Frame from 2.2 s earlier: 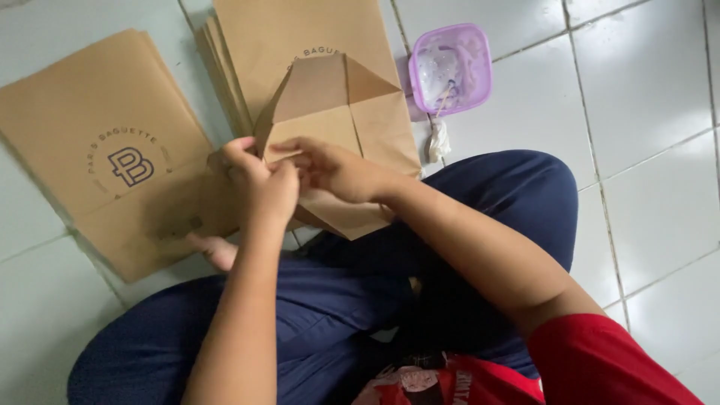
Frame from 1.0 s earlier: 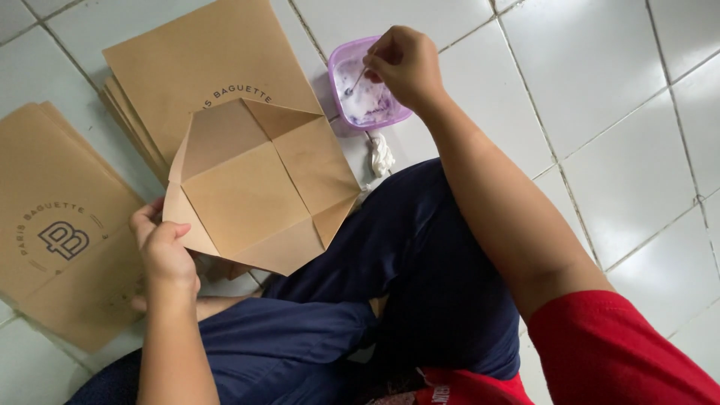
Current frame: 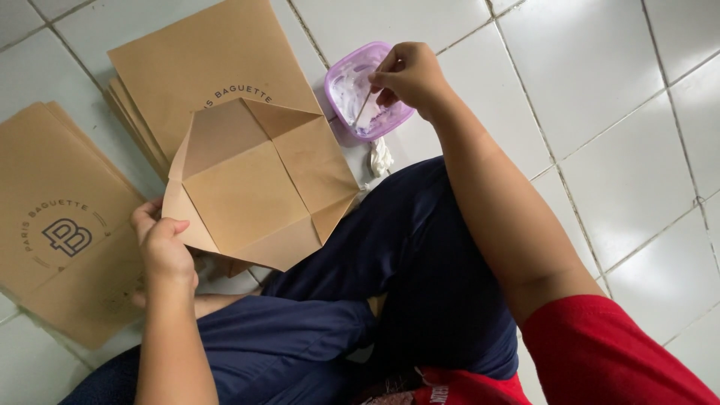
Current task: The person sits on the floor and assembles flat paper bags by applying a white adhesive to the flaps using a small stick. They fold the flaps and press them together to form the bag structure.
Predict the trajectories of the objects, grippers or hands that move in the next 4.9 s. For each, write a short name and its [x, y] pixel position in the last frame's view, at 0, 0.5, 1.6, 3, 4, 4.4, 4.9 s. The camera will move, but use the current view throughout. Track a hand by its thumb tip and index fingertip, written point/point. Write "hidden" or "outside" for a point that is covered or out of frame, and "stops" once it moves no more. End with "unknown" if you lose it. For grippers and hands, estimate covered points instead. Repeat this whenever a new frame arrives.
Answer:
brown paper bag with open bottom flaps: [235, 147] [237, 141] [221, 138] [225, 137] [239, 130] [243, 130] [246, 127]
small glue applicator stick: [363, 107] [312, 127] [187, 205] [192, 224] [368, 60] [365, 53] [245, 165]
left hand: [180, 226]/[163, 201] [183, 212]/[167, 188] [178, 202]/[163, 178] [178, 202]/[161, 180] [189, 206]/[176, 180] [186, 210]/[173, 183] [196, 199]/[177, 175]
right hand: [371, 79]/[382, 79] [331, 86]/[340, 86] [199, 189]/[199, 187] [211, 216]/[207, 214] [380, 42]/[392, 43] [373, 50]/[384, 47] [254, 159]/[250, 154]

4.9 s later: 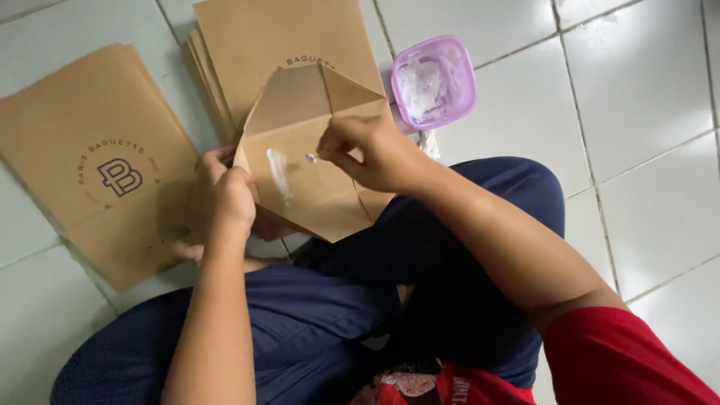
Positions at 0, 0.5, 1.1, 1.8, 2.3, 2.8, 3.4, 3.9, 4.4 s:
brown paper bag with open bottom flaps: [306, 118] [297, 118] [298, 118] [300, 117] [297, 121] [294, 121] stops
small glue applicator stick: [323, 155] [322, 159] [326, 145] [345, 154] [342, 153] [339, 150] [342, 153] [335, 141] [320, 151]
right hand: [323, 151]/[321, 146] [323, 146]/[323, 143] [334, 142]/[343, 140] [371, 151]/[375, 151] [371, 149]/[376, 151] [372, 147]/[376, 153] [373, 145]/[375, 151] [349, 139]/[347, 135] [312, 142]/[314, 143]

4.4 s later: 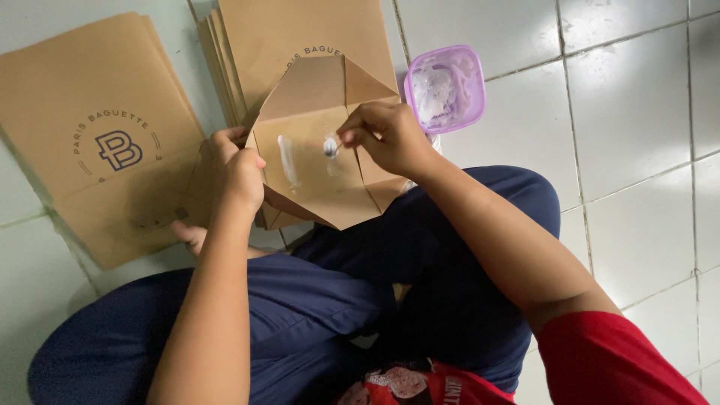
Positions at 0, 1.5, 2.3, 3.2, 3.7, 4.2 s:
small glue applicator stick: [342, 145] [345, 140] [343, 154] [426, 124] [475, 106] [475, 106]
right hand: [339, 134]/[340, 135] [349, 148]/[354, 146] [351, 168]/[354, 162] [481, 69]/[486, 53] [360, 191]/[322, 126] [360, 189]/[323, 128]

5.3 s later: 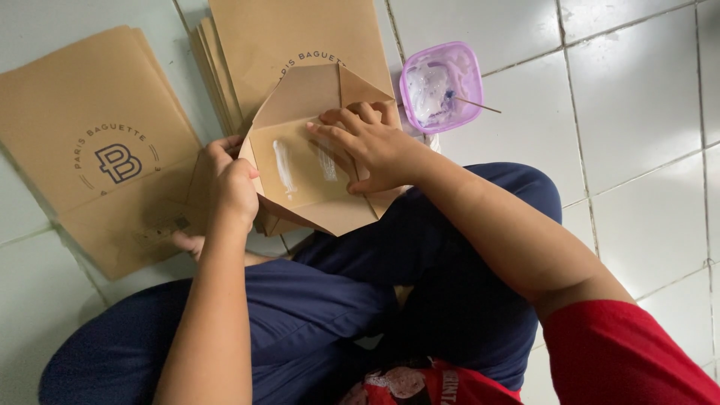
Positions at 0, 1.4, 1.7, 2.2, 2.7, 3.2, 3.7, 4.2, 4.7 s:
left hand: [257, 172]/[244, 144] [256, 167]/[232, 132] [253, 166]/[230, 131] [254, 163]/[232, 130] [255, 163]/[232, 130] [259, 160]/[234, 131] [260, 149]/[270, 106] [265, 150]/[263, 102] [287, 147]/[281, 107]
right hand: [354, 194]/[319, 130] [347, 193]/[316, 132] [347, 192]/[312, 132] [348, 194]/[312, 134] [347, 193]/[312, 134] [335, 188]/[313, 123] [347, 135]/[333, 97] [342, 193]/[312, 126] [344, 193]/[315, 123]

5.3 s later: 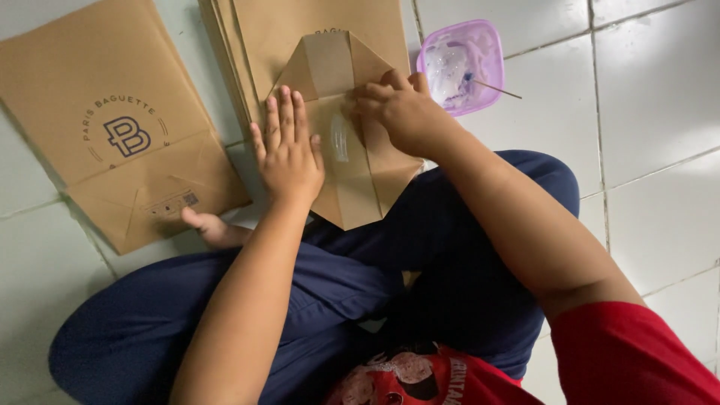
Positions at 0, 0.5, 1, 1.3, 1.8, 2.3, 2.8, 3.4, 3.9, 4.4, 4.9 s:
brown paper bag with open bottom flaps: [331, 96] [333, 93] [335, 102] [336, 103] [324, 98] [319, 94] [312, 97] [314, 94] stops
small glue applicator stick: [494, 88] [494, 88] [494, 88] [494, 88] [494, 88] [494, 88] [496, 90] [498, 92] [473, 66] [459, 64] [475, 58]
left hand: [316, 133]/[295, 94] [317, 129]/[294, 89] [320, 135]/[295, 94] [330, 149]/[317, 101] [316, 142]/[285, 102] [313, 139]/[281, 99] stops
right hand: [397, 111]/[349, 104] [361, 104]/[368, 120] [416, 138]/[420, 152] [412, 146]/[409, 146] [400, 142]/[411, 140] [406, 136]/[410, 132] [416, 105]/[381, 116] [508, 112]/[517, 95] [475, 51]/[474, 53] [467, 48]/[470, 52] [495, 40]/[489, 44]

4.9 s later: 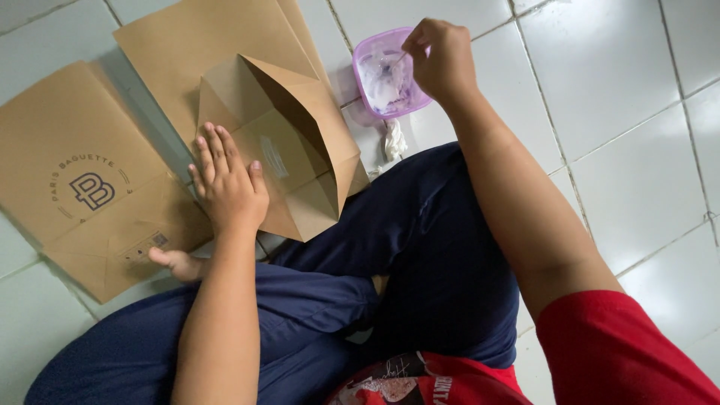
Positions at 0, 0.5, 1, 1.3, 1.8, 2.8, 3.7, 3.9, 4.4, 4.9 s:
small glue applicator stick: [397, 61] [398, 70] [392, 82] [393, 93] [388, 82] [321, 86] [301, 114] [316, 138] [297, 119] [310, 127]
right hand: [411, 42]/[406, 46] [420, 52]/[408, 55] [408, 58]/[400, 65] [405, 66]/[399, 70] [405, 65]/[395, 69] [347, 43]/[364, 55] [315, 99]/[310, 114] [315, 117]/[313, 128] [333, 108]/[306, 117] [335, 106]/[310, 116]

